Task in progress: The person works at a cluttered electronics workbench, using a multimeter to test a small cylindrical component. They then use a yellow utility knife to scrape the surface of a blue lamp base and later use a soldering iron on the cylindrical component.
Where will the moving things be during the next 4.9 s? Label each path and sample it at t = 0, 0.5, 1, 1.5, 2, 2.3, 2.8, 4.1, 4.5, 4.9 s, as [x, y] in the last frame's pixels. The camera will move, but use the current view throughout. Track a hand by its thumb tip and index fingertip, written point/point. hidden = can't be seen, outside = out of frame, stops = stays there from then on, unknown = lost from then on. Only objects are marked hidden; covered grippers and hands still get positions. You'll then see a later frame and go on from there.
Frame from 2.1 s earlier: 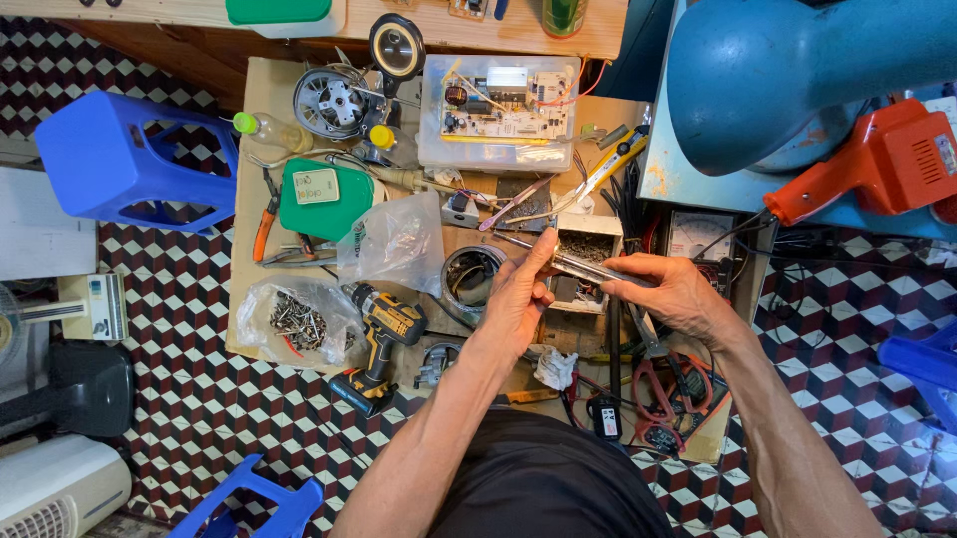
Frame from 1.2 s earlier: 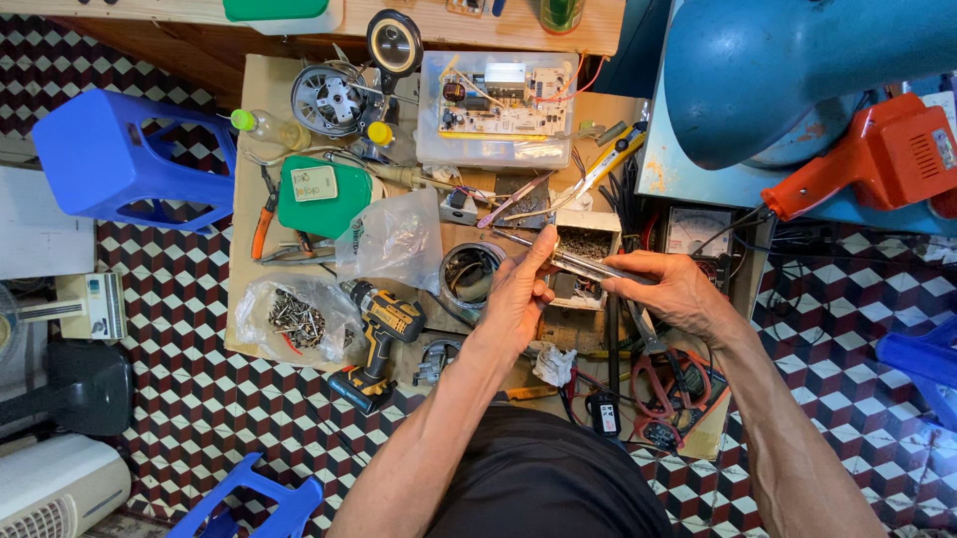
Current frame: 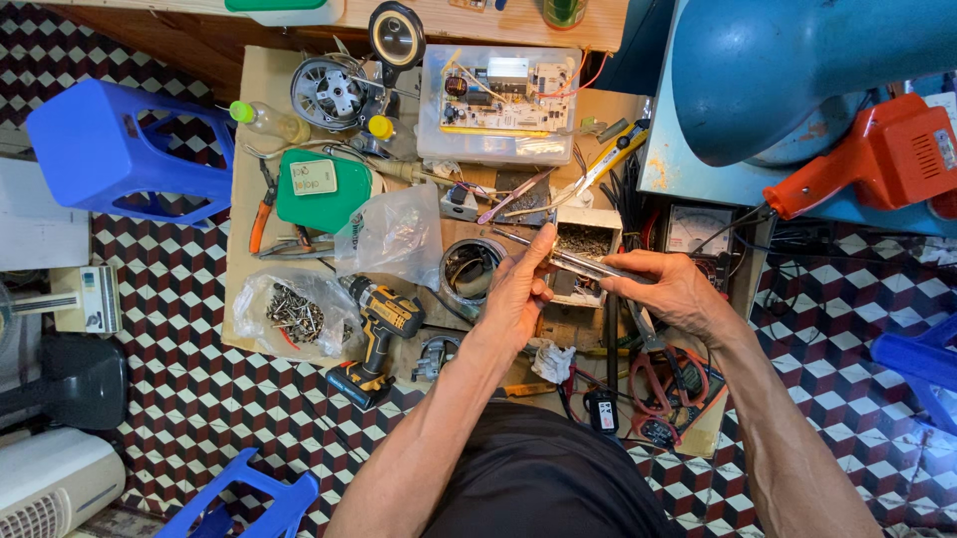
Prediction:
short steel ruler: [601, 267] [602, 269] [673, 356] [661, 380] [636, 315] [624, 306] [603, 260] [600, 246] [600, 245] [600, 237]
thin metal shaft with rotor: [547, 251] [548, 253] [567, 338] [581, 312] [574, 328] stops
small metal ring bushing: hidden hidden hidden hidden hidden [572, 264] [573, 222] [574, 219] [574, 218] [565, 207]
left hand: [542, 237]/[540, 252] [544, 239]/[544, 253] [549, 315]/[555, 333] [559, 305]/[562, 317] [562, 289]/[573, 266] [553, 271]/[563, 253] [553, 235]/[563, 219] [560, 230]/[569, 213] [559, 227]/[566, 211] [554, 221]/[556, 206]
right hand: [609, 287]/[606, 265] [607, 289]/[604, 263] [679, 378]/[688, 360] [661, 406]/[665, 387] [635, 349]/[628, 327] [625, 339]/[611, 323] [607, 291]/[598, 280] [609, 279]/[593, 273] [609, 276]/[592, 270] [604, 258]/[601, 284]

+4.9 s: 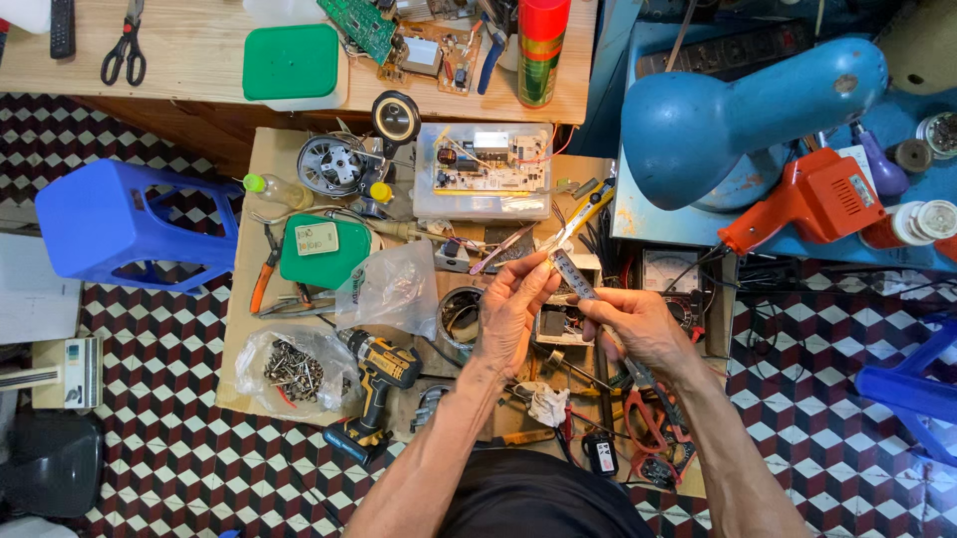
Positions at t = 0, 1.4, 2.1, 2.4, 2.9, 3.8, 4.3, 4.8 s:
short steel ruler: [580, 285] [580, 288] [536, 372] [560, 388] stops
small metal ring bushing: [549, 260] [547, 262] [543, 297] [553, 310] [567, 320] [565, 305] [505, 320] [447, 324]
left hand: [540, 272]/[541, 259] [539, 273]/[540, 259] [544, 312]/[534, 286] [554, 325]/[546, 297] [570, 334]/[561, 300] [556, 315]/[555, 300] [493, 328]/[495, 310] [435, 333]/[440, 322]
right hand: [585, 304]/[584, 327] [586, 307]/[579, 321] [553, 379]/[551, 351] [592, 380]/[596, 358] [603, 391]/[605, 372] [674, 404]/[670, 389] [622, 405]/[628, 401] [609, 409]/[613, 403]

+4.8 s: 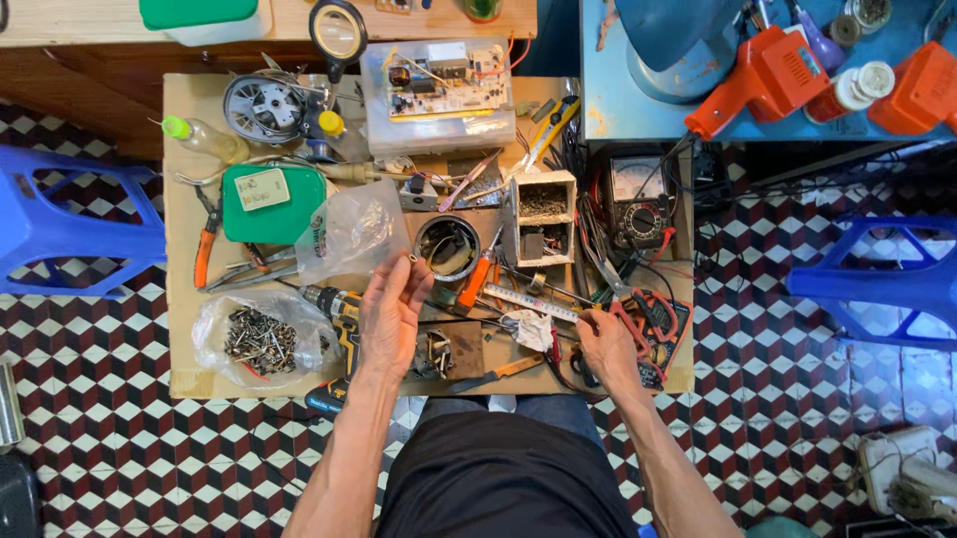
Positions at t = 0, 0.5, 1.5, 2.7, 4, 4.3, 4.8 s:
small metal ring bushing: [411, 257] [450, 283] [507, 256] [454, 182] [376, 230] [347, 258] [353, 264]
yellow utility knife: [549, 134] [549, 134] [549, 134] [549, 134] [549, 134] [523, 108] [531, 127]
long black bar tool: [579, 273] [579, 273] [579, 273] [519, 273] [531, 351] stops
left hand: [400, 267]/[403, 257] [439, 290]/[446, 281] [498, 264]/[501, 257] [441, 190]/[451, 187] [366, 235]/[376, 232] [338, 264]/[346, 259] [343, 272]/[351, 264]
right hand: [580, 320]/[582, 316] [588, 297]/[590, 296] [597, 293]/[599, 281] [528, 162]/[526, 155] [531, 164]/[519, 147] [528, 154]/[518, 138] [530, 135]/[530, 115]

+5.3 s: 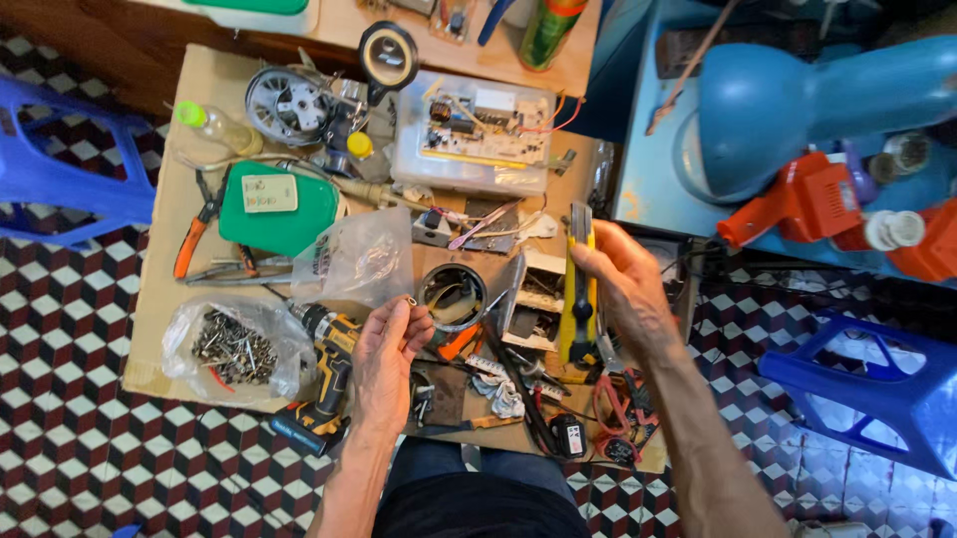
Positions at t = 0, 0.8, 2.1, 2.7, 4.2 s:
small metal ring bushing: [410, 300] [594, 254] [639, 315] [638, 323] hidden
yellow utility knife: [580, 287] [667, 343] [637, 331] [625, 351] [501, 302]
left hand: [397, 310]/[407, 304] [589, 258]/[590, 250] [632, 320]/[635, 313] [633, 331]/[636, 325] [477, 292]/[486, 285]
right hand: [582, 258]/[574, 238] [682, 358]/[657, 351] [639, 364]/[642, 324] [647, 375]/[638, 338] [626, 244]/[670, 194]

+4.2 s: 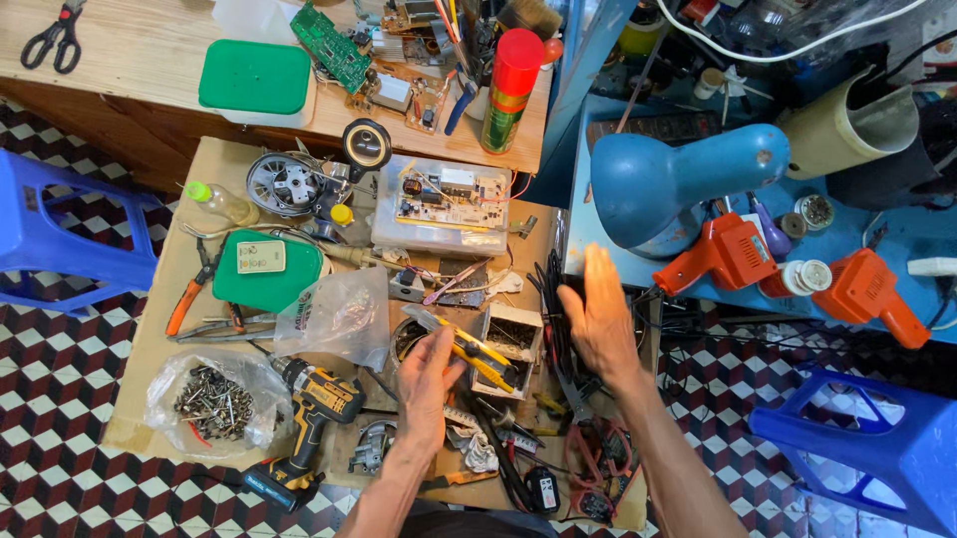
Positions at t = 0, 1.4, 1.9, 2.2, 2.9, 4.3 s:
yellow utility knife: [467, 347] [603, 320] [595, 314] [590, 312] [586, 315] [587, 304]
left hand: [442, 337]/[453, 332] [564, 269]/[566, 265] [561, 269]/[559, 269] stops
right hand: [563, 289]/[596, 247] [614, 317]/[605, 309] [585, 317]/[594, 303] [584, 315]/[597, 290] [582, 322]/[591, 298] [580, 312]/[594, 283]

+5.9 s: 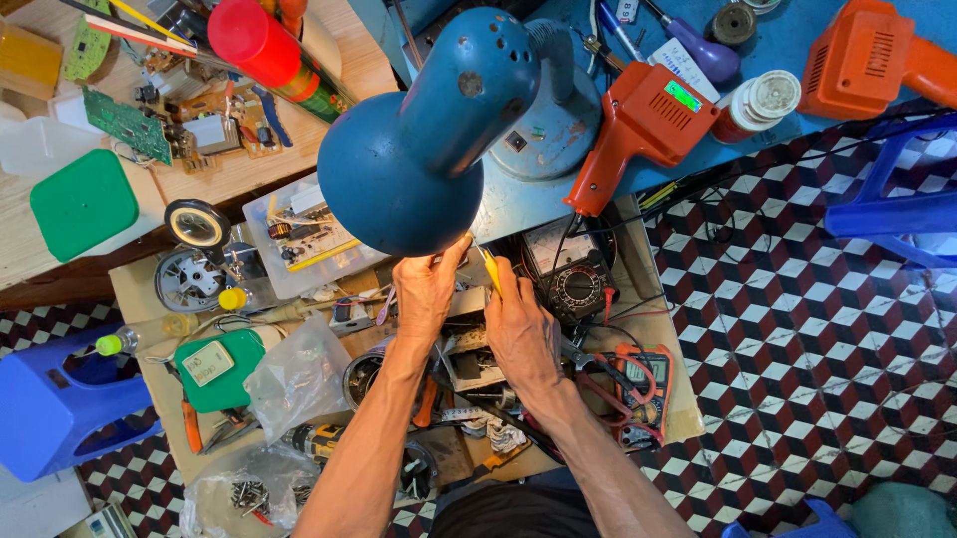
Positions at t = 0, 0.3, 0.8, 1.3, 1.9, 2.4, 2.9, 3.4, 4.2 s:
yellow utility knife: [492, 271] [495, 270] [492, 266] [491, 265] [490, 267] [509, 281] [507, 276] [501, 278] [496, 275]

